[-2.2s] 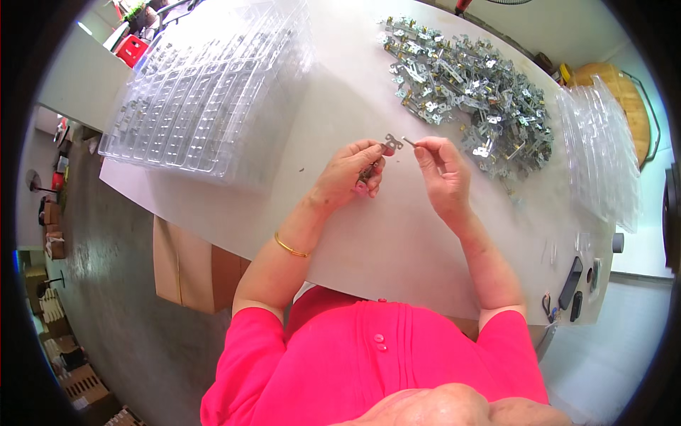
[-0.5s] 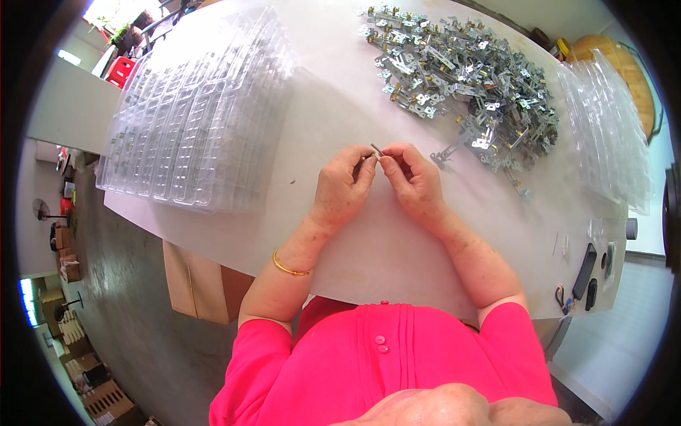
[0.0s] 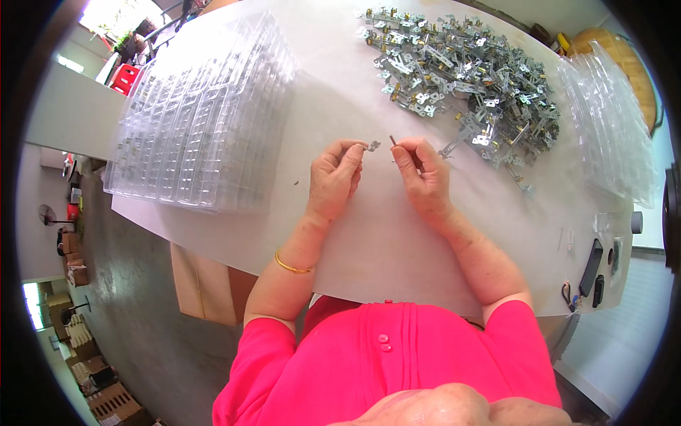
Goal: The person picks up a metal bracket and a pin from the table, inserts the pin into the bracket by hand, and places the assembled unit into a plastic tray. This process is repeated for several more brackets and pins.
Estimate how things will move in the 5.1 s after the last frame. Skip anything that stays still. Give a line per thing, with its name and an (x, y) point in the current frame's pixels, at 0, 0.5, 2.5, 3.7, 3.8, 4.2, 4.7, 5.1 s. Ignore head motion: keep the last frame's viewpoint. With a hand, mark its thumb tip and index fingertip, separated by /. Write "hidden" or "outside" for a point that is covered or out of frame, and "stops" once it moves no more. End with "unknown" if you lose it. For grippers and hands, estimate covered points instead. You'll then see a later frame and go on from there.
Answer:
silver metal hinge bracket: (369, 147) (367, 145) (377, 155) (355, 152) (354, 149) (363, 151) (366, 153) (370, 157)
thin dark metal pin: (394, 142) (381, 149) (390, 152) (388, 144) (379, 151) stops
left hand: (359, 147)/(367, 151) (352, 144)/(363, 146) (366, 152)/(365, 155) (353, 146)/(367, 146) (353, 146)/(367, 153) (357, 150)/(370, 162) (364, 154)/(368, 164) (369, 158)/(370, 164)
right hand: (395, 154)/(397, 153) (388, 159)/(388, 157) (394, 158)/(393, 153) (392, 151)/(389, 149) (385, 161)/(382, 157) (385, 160)/(382, 155) (387, 160)/(390, 148) (386, 161)/(388, 152)

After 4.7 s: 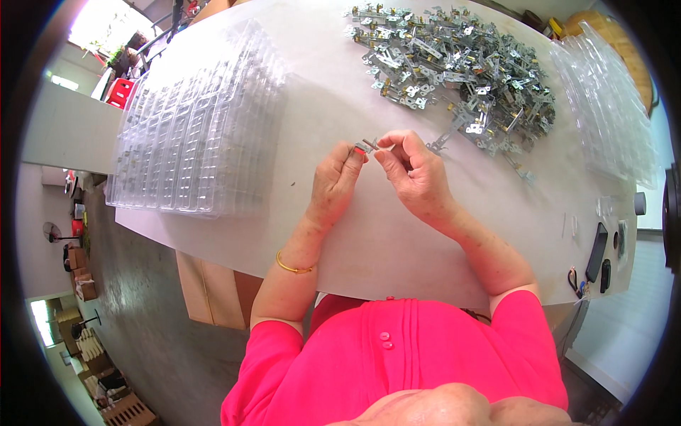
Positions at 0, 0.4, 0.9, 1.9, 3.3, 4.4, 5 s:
silver metal hinge bracket: (361, 150) (364, 154) (362, 147) (367, 152) (389, 156) (373, 136) (384, 149)
thin dark metal pin: (371, 145) (369, 148) (385, 133) (370, 142) (396, 129) (380, 149) (387, 122)
left hand: (358, 151)/(364, 160) (364, 154)/(365, 161) (360, 152)/(365, 166) (360, 154)/(363, 165) (383, 172)/(394, 168) (375, 161)/(367, 144) (382, 168)/(387, 158)
right hand: (381, 155)/(383, 143) (380, 156)/(381, 147) (390, 143)/(393, 139) (386, 143)/(381, 146) (403, 133)/(399, 137) (391, 155)/(393, 153) (397, 128)/(393, 127)

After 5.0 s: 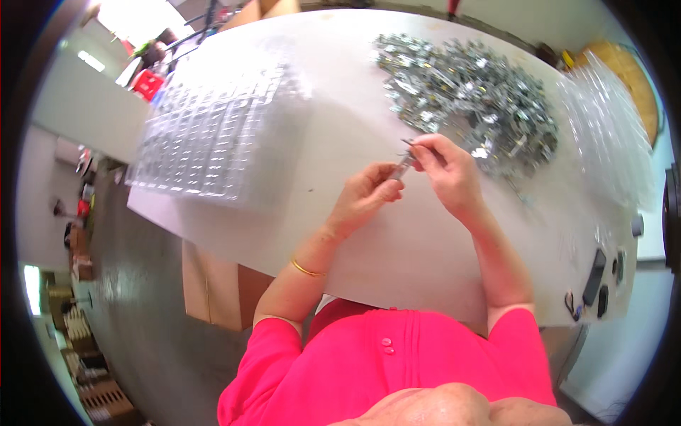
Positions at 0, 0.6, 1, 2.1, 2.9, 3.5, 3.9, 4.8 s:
silver metal hinge bracket: (402, 166) (280, 123) (160, 122) (158, 140) hidden hidden hidden hidden
thin dark metal pin: (408, 143) (400, 161) (385, 179) (385, 183) (376, 180) stops
left hand: (399, 184)/(404, 176) (276, 157)/(263, 147) (158, 138)/(156, 142) (179, 149)/(172, 154) (224, 382)/(245, 365) (544, 376)/(513, 381) (545, 316)/(528, 330) (520, 285)/(543, 297)
right hand: (416, 148)/(412, 147) (409, 164)/(405, 162) (394, 181)/(393, 181) (394, 186)/(394, 183) (384, 185)/(382, 182) stops

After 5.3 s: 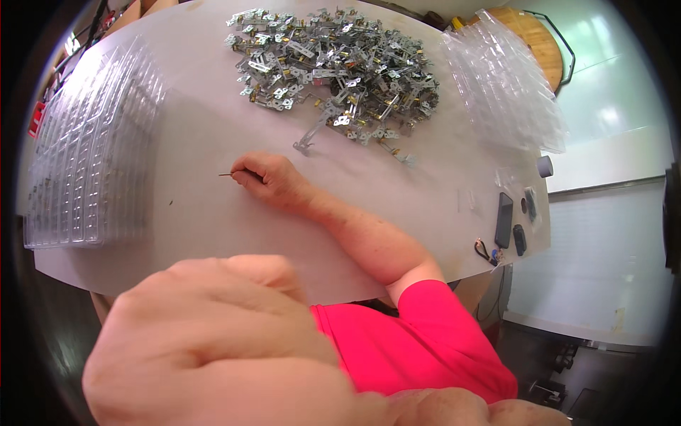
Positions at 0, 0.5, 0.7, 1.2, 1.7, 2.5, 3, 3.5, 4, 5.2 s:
thin dark metal pin: (226, 175) (229, 172) (224, 176) (222, 177) (222, 178) (233, 171) (221, 211) (223, 204) (225, 198) (246, 121)
silver metal hinge bracket: (311, 136) (311, 136) (311, 136) (311, 136) (311, 136) (311, 136) (311, 136) (311, 125) (240, 121) (233, 119)
right hand: (238, 177)/(236, 172) (241, 175)/(239, 171) (236, 179)/(236, 175) (235, 181)/(235, 177) (234, 180)/(231, 175) (244, 174)/(242, 169) (233, 205)/(235, 204) (239, 211)/(228, 209) (238, 196)/(236, 194) (251, 128)/(248, 129)

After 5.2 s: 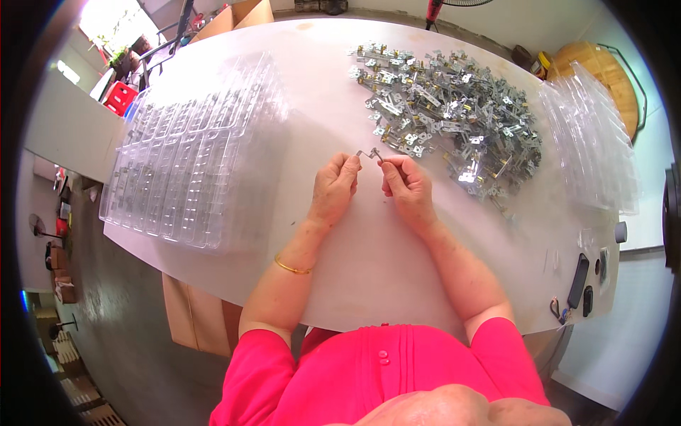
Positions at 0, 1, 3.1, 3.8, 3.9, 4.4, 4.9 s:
thin dark metal pin: (379, 158) (392, 160) (380, 165) (380, 173) (385, 167) (392, 154) (377, 159)
silver metal hinge bracket: (368, 154) (379, 172) (377, 178) (362, 182) (362, 177) (367, 160) (366, 159)
left hand: (354, 157)/(359, 171) (376, 173)/(366, 180) (372, 183)/(366, 190) (358, 162)/(368, 183) (344, 156)/(367, 172) (355, 162)/(366, 147) (348, 160)/(362, 171)
right hand: (384, 165)/(380, 166) (394, 166)/(392, 165) (389, 167)/(380, 167) (382, 180)/(383, 177) (388, 174)/(387, 171) (397, 161)/(390, 163) (381, 167)/(377, 169)

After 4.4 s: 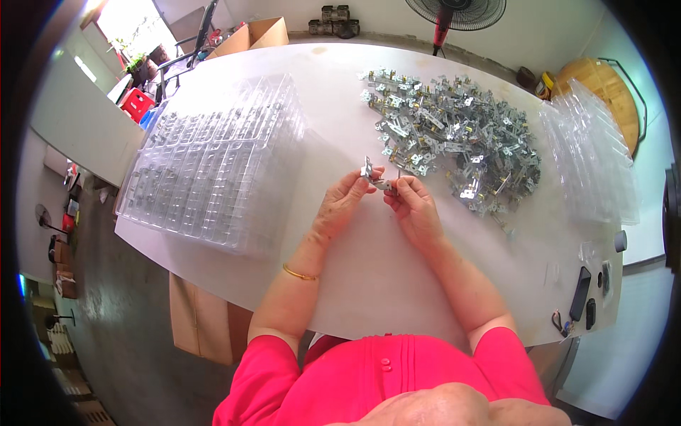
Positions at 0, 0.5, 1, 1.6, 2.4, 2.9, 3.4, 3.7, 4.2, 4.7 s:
thin dark metal pin: (399, 174) (385, 178) (381, 181) (386, 180) (382, 181) (383, 181) (388, 184) (399, 168) stops
silver metal hinge bracket: (376, 179) (375, 177) (372, 182) (381, 193) (371, 179) (377, 186) (386, 195) (390, 189) (382, 187) (378, 174)
left hand: (365, 180)/(375, 167) (358, 178)/(371, 189) (364, 182)/(365, 186) (376, 193)/(373, 193) (358, 177)/(366, 189) (368, 183)/(370, 193) (379, 196)/(376, 197) (383, 197)/(378, 196) (379, 196)/(376, 186) (374, 189)/(377, 180)
right hand: (404, 181)/(397, 182) (389, 185)/(385, 188) (386, 190)/(387, 185) (388, 188)/(389, 186) (386, 188)/(385, 191) (391, 185)/(385, 185) (393, 184)/(388, 188) (400, 176)/(395, 176) (399, 178)/(394, 178) (402, 175)/(400, 174)

